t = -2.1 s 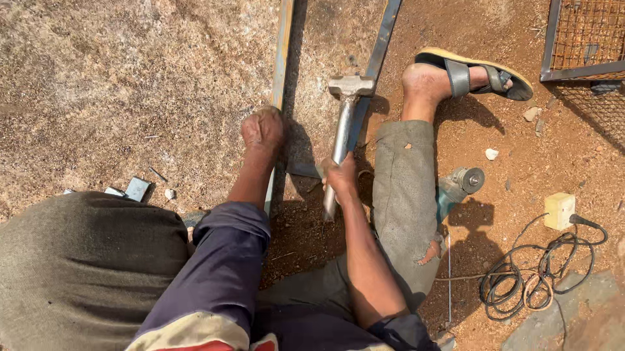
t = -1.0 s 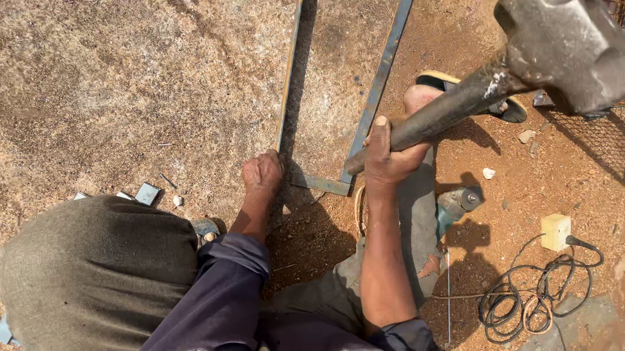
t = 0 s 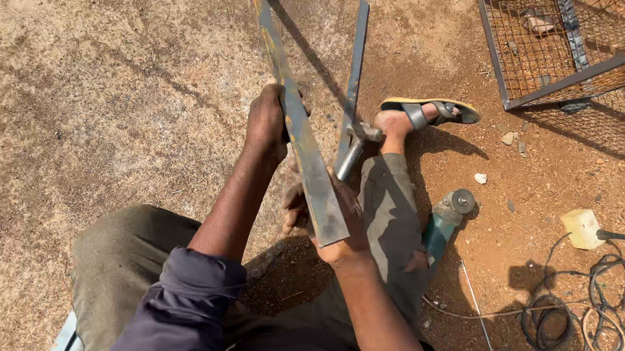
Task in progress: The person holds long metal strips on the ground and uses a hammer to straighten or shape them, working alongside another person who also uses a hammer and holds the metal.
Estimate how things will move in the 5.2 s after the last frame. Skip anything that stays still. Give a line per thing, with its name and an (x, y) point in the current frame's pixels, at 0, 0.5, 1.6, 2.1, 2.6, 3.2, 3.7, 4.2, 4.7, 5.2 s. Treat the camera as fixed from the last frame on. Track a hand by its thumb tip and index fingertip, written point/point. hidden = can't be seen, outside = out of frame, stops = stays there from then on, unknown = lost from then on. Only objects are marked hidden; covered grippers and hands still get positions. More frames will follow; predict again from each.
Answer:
steel-handled hammer: (352, 156) (360, 174) (360, 174) (360, 174) (360, 174) (360, 174) (360, 174) (349, 160) (329, 159) (257, 131)
long rust-streaked metal strip: (290, 98) (290, 94) (281, 97) (280, 91) (282, 91) (281, 98) (272, 105) (251, 137) (244, 127) (246, 133)
left hand: (277, 86)/(296, 97) (273, 88)/(292, 92) (268, 74)/(289, 92) (259, 75)/(298, 81) (263, 73)/(302, 87) (262, 75)/(294, 84) (273, 104)/(284, 139) (262, 178)/(257, 191) (259, 175)/(245, 186) (260, 169)/(243, 181)
right hand: (328, 177)/(294, 175) (346, 178)/(301, 176) (330, 172)/(292, 171) (323, 172)/(315, 139) (347, 172)/(283, 159) (331, 156)/(287, 138) (293, 198)/(289, 167) (332, 172)/(360, 160) (324, 167)/(333, 162) (276, 152)/(284, 142)

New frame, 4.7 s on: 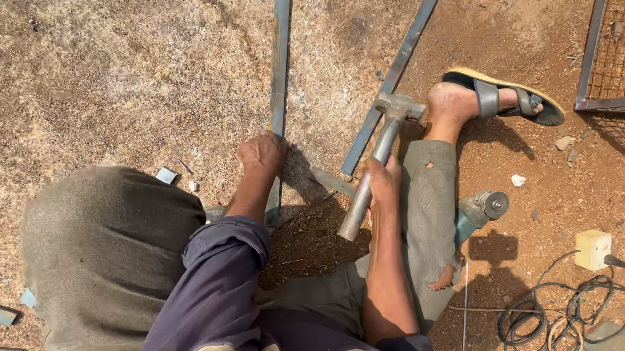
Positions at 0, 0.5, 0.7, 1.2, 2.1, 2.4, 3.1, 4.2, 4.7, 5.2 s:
steel-handled hammer: (381, 154) (299, 100) (335, 94) (389, 140) stops
long rust-streaked metal strip: (279, 78) (281, 87) (278, 83) (285, 80) (357, 198) (362, 202) (353, 208) (356, 222) (359, 220) (360, 217)
left hand: (285, 143)/(266, 150) (289, 136)/(265, 145) (281, 140)/(264, 147) (285, 143)/(272, 148) (335, 117)/(357, 160) (345, 106)/(360, 141) (323, 116)/(354, 137) (329, 122)/(361, 151) stops
right hand: (368, 156)/(377, 150) (315, 125)/(328, 114) (326, 125)/(342, 113) (261, 210)/(288, 182) outside outside outside outside outside outside

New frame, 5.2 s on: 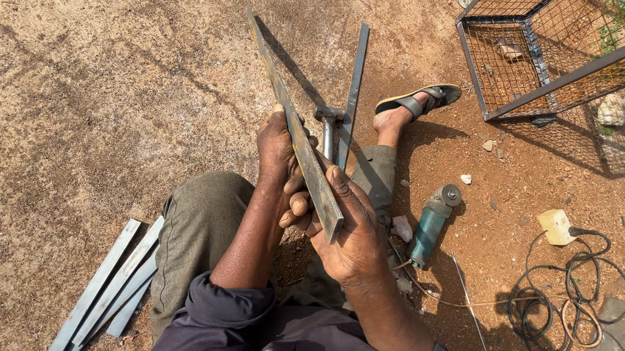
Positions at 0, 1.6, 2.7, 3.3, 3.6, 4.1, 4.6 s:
steel-handled hammer: (329, 141) (329, 141) (329, 141) (329, 141) (329, 141) (329, 141) (348, 147)
long rust-streaked metal strip: (290, 112) (439, 140) (309, 127) (320, 122) (320, 120) (248, 165) (222, 170)
left hand: (275, 107)/(296, 119) (367, 157)/(353, 136) (294, 99)/(308, 104) (303, 90)/(315, 102) (305, 88)/(317, 101) (264, 160)/(255, 161) (154, 218)/(161, 197)

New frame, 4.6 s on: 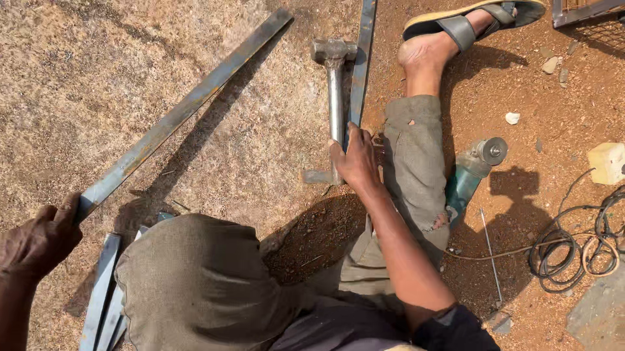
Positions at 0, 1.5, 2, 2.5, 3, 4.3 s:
steel-handled hammer: (336, 102) (363, 18) (327, 32) (293, 76) (299, 56) (336, 140)
long rust-streaked metal strip: (156, 135) (145, 137) (145, 145) (150, 146) (145, 146) hidden
left hand: (78, 225)/(76, 194) (160, 104)/(137, 86) (161, 110)/(139, 92) (165, 108)/(145, 88) (163, 106)/(142, 86) unknown
right hand: (334, 149)/(352, 118) (319, 73)/(346, 60) (296, 93)/(319, 77) (274, 117)/(288, 103) (284, 92)/(303, 76) (324, 162)/(345, 149)

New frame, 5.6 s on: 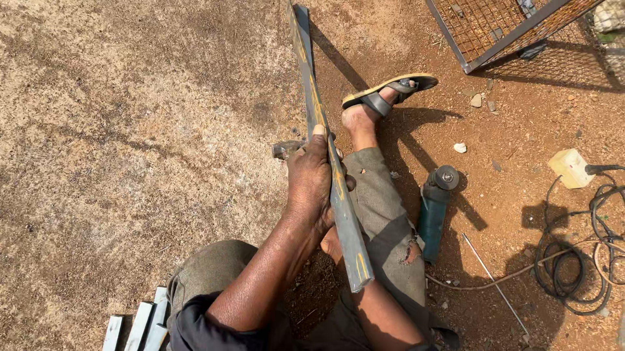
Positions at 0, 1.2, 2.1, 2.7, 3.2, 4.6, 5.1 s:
steel-handled hammer: (285, 154) (306, 200) (318, 124) (279, 137) (271, 164) (305, 197) (311, 194)
long rust-streaked metal strip: (320, 127) (203, 194) (165, 224) (159, 227) (161, 232) hidden (209, 178)
left hand: (315, 126)/(332, 150) (137, 306)/(130, 284) (163, 216)/(152, 202) (164, 217)/(157, 204) (167, 215)/(160, 200) unknown
right hand: (343, 207)/(327, 203) (304, 217)/(299, 224) (289, 170)/(302, 164) (282, 165)/(295, 163) (281, 199)/(291, 192) (294, 228)/(300, 226) (300, 220)/(313, 216)

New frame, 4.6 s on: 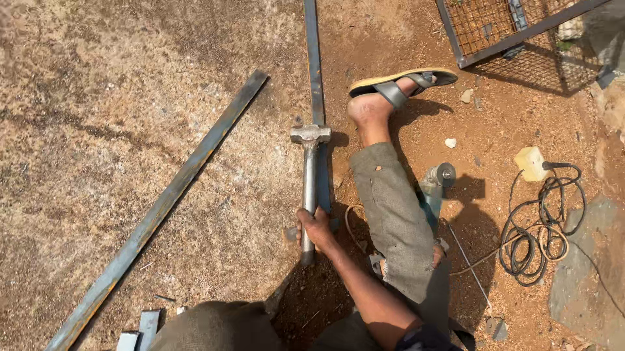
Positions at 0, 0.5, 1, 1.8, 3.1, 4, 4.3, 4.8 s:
steel-handled hammer: (310, 180) (314, 177) (314, 151) (334, 168) (313, 182) (305, 176) (305, 179) (300, 177)
long rust-streaked metal strip: hidden (224, 158) (437, 192) (457, 193) (442, 179) (443, 148) (467, 164) (465, 173)
right hand: (298, 213)/(302, 211) (303, 205)/(312, 199) (324, 200)/(310, 198) (356, 203)/(369, 194) (315, 215)/(308, 212) (304, 211)/(302, 204) (304, 211)/(302, 202) (294, 207)/(294, 198)

